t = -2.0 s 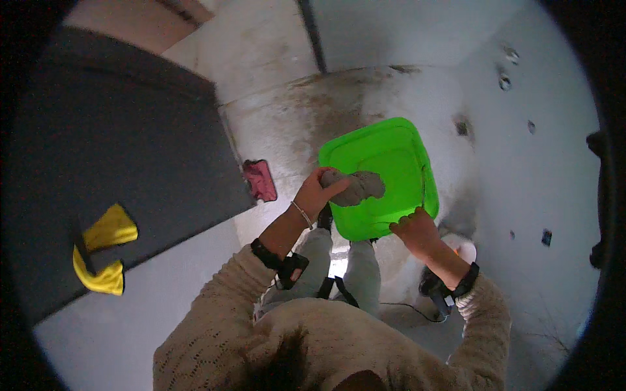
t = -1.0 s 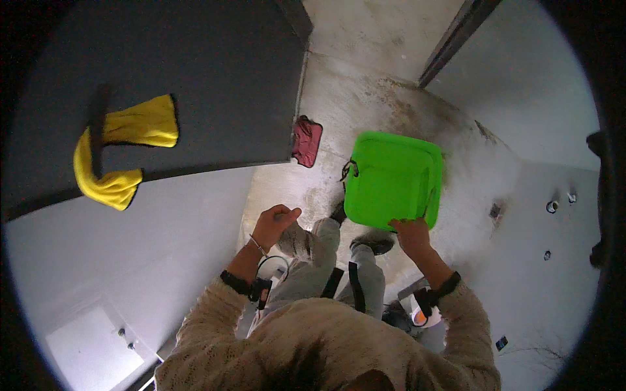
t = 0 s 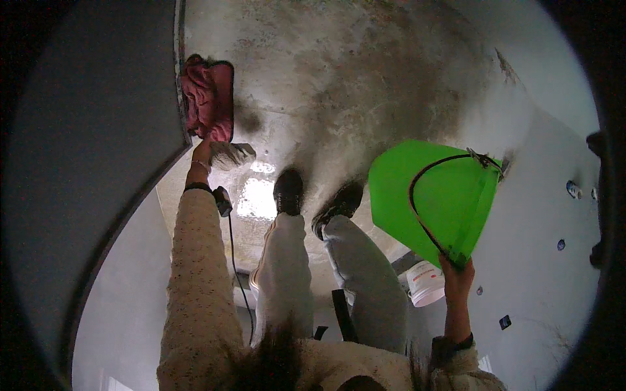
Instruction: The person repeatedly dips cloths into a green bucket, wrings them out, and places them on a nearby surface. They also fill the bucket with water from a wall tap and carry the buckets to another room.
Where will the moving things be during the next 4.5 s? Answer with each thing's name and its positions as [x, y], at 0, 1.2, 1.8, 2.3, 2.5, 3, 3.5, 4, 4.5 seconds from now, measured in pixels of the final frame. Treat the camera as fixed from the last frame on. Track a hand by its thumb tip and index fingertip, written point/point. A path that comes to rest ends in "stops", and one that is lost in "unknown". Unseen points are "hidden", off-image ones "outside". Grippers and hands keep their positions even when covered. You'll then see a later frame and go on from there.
green plastic bucket: [435, 198] [507, 211] [521, 71] [530, 78] stops
grey cloth: [231, 155] [357, 382] [325, 354] outside outside [134, 374] outside hidden hidden
red and dark grey cloth: [208, 99] [369, 172] [278, 168] [164, 199] [163, 212] [164, 241] [166, 266] [590, 204] [570, 276]
yellow cloth: hidden hidden hidden hidden hidden hidden [572, 161] [534, 88] [534, 88]
left hand: [209, 134]/[217, 138] [302, 318]/[313, 243] [253, 317]/[239, 251] [180, 377]/[166, 342] [133, 359]/[114, 331] [111, 342]/[102, 315] outside/[149, 348] unknown
right hand: [443, 259]/[452, 248] [430, 203]/[443, 193] [440, 94]/[450, 68] unknown

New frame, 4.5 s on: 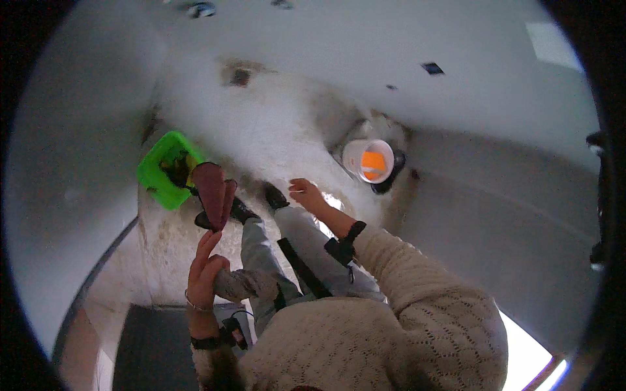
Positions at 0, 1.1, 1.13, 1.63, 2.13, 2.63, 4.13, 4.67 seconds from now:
grey cloth: [246, 285] [307, 224] [293, 219] [339, 148] [398, 127] hidden hidden hidden
red and dark grey cloth: [213, 195] [305, 158] [302, 159] [311, 210] [350, 178] [312, 69] [154, 6] [165, 19]
left hand: [217, 262]/[217, 237] [287, 214]/[284, 194] [265, 210]/[267, 197] [329, 167]/[323, 150] [365, 141]/[365, 126] [292, 67]/[291, 57] [149, 1]/outside [140, 6]/outside
right hand: [290, 194]/[290, 181] [313, 168]/[304, 158] [314, 168]/[305, 159] [314, 207]/[308, 200] [357, 184]/[350, 182] [331, 64]/[318, 67] [156, 3]/[162, 1] [186, 25]/[194, 23]

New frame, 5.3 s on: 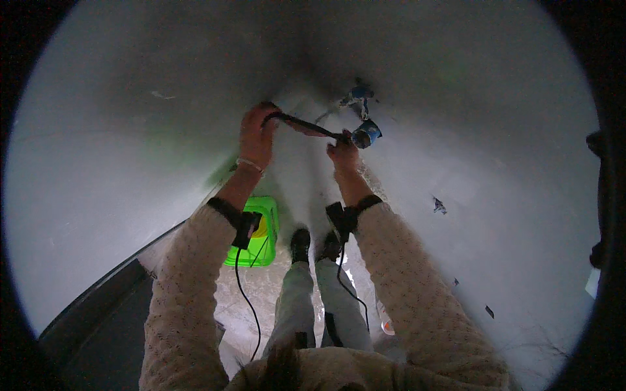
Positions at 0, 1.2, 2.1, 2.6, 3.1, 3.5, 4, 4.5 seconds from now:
red and dark grey cloth: [305, 126] [321, 123] [316, 117] [326, 140] [341, 184] [379, 227] [386, 250] [375, 223]
left hand: [272, 121]/[273, 112] [319, 146]/[323, 131] [312, 122]/[318, 110] [363, 113]/[362, 84] [335, 189]/[330, 152] [378, 244]/[388, 227] [410, 263]/[419, 237] [402, 239]/[405, 227]
right hand: [337, 138]/[338, 130] [327, 132]/[325, 132] [313, 126]/[319, 107] [331, 124]/[325, 121] [358, 202]/[356, 186] [395, 219]/[376, 216] [414, 266]/[398, 252] [383, 251]/[380, 238]

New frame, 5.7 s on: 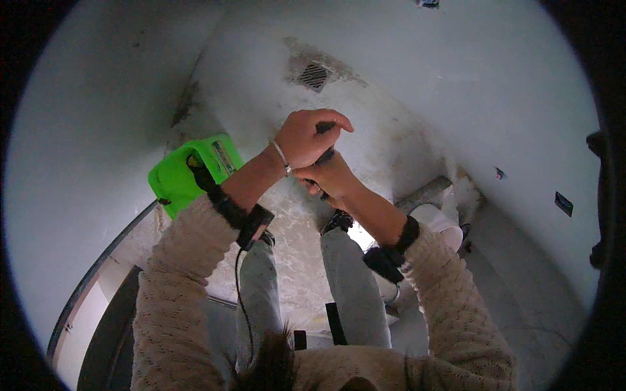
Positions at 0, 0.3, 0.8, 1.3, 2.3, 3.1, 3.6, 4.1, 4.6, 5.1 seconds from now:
green plastic bucket: [194, 175] [194, 175] [194, 175] [194, 175] [194, 175] [194, 175] [194, 175] [223, 185] [259, 200] [212, 246]
red and dark grey cloth: [324, 152] [310, 144] [320, 198] [331, 130] [218, 178] stops
small white bucket: [437, 230] [437, 230] [437, 230] [437, 230] [437, 230] [437, 230] [437, 230] [437, 230] [437, 230] [453, 250]
orange scraper: [434, 255] [434, 255] [434, 255] [434, 255] [434, 255] [425, 232] [461, 257] [280, 187] [199, 267] [199, 267]
left hand: [339, 129]/[345, 129] [314, 119]/[318, 114] [339, 188]/[357, 172] [328, 129]/[327, 124] [187, 200]/[181, 193] [237, 208]/[216, 199] [201, 215]/[216, 218] [226, 218]/[224, 217] [236, 246]/[227, 233] [203, 297]/[197, 289]
right hand: [293, 172]/[300, 167] [295, 162]/[298, 139] [313, 234]/[301, 206] [309, 159]/[312, 146] [350, 221]/[349, 206] [426, 244]/[427, 250] [458, 279]/[453, 276] [320, 237]/[318, 236] [414, 242]/[400, 237] [418, 264]/[420, 262]

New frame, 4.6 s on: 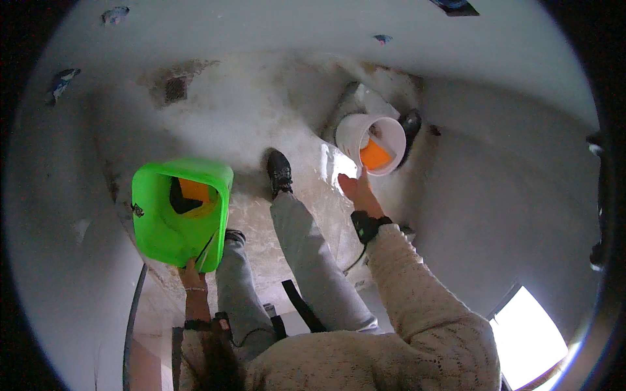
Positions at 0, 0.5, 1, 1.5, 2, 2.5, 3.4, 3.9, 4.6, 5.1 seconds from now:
green plastic bucket: [182, 212] [173, 267] [193, 335] [200, 327] [179, 346] [91, 347] hidden hidden hidden hidden
small white bucket: [372, 143] [379, 153] [387, 206] [183, 203] [95, 316] hidden hidden hidden hidden hidden
left hand: [194, 258]/[184, 251] [197, 314]/[190, 310] [224, 345]/[221, 341] [226, 336]/[224, 332] [214, 361]/[213, 357] [124, 372]/[124, 367] unknown
right hand: [361, 165]/[347, 169] [380, 185]/[382, 182] [407, 210]/[406, 207] [222, 205]/[221, 180] [89, 292]/[87, 267] unknown

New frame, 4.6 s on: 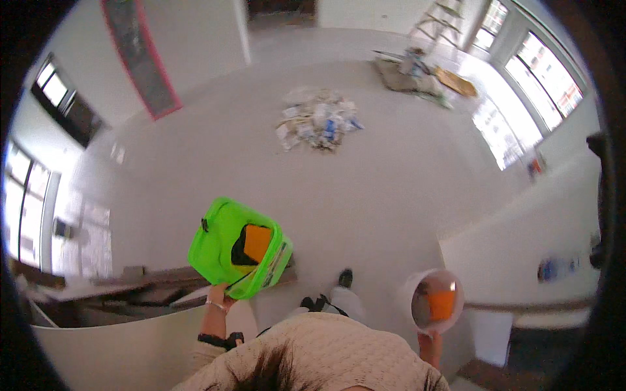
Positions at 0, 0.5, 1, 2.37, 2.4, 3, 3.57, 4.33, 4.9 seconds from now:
green plastic bucket: [240, 248] [216, 246] [190, 210] [117, 215] [118, 218] [107, 239] [110, 253] stops
small white bucket: [431, 301] [374, 157] [333, 113] [131, 121] [125, 126] [91, 194] [103, 248] stops
left hand: [225, 284]/[226, 280] [223, 270]/[226, 270] [200, 229]/[204, 228] [129, 219]/[136, 217] [130, 221]/[137, 219] [121, 234]/[125, 235] [120, 246]/[126, 252] [107, 223]/[114, 232] [93, 224]/[104, 232]
right hand: [437, 330]/[431, 326] [396, 173]/[395, 170] [350, 122]/[351, 122] [139, 112]/[141, 113] [133, 116]/[135, 118] [92, 183]/[95, 183] [102, 239]/[104, 239] [92, 206]/[92, 213] [98, 177]/[102, 174]

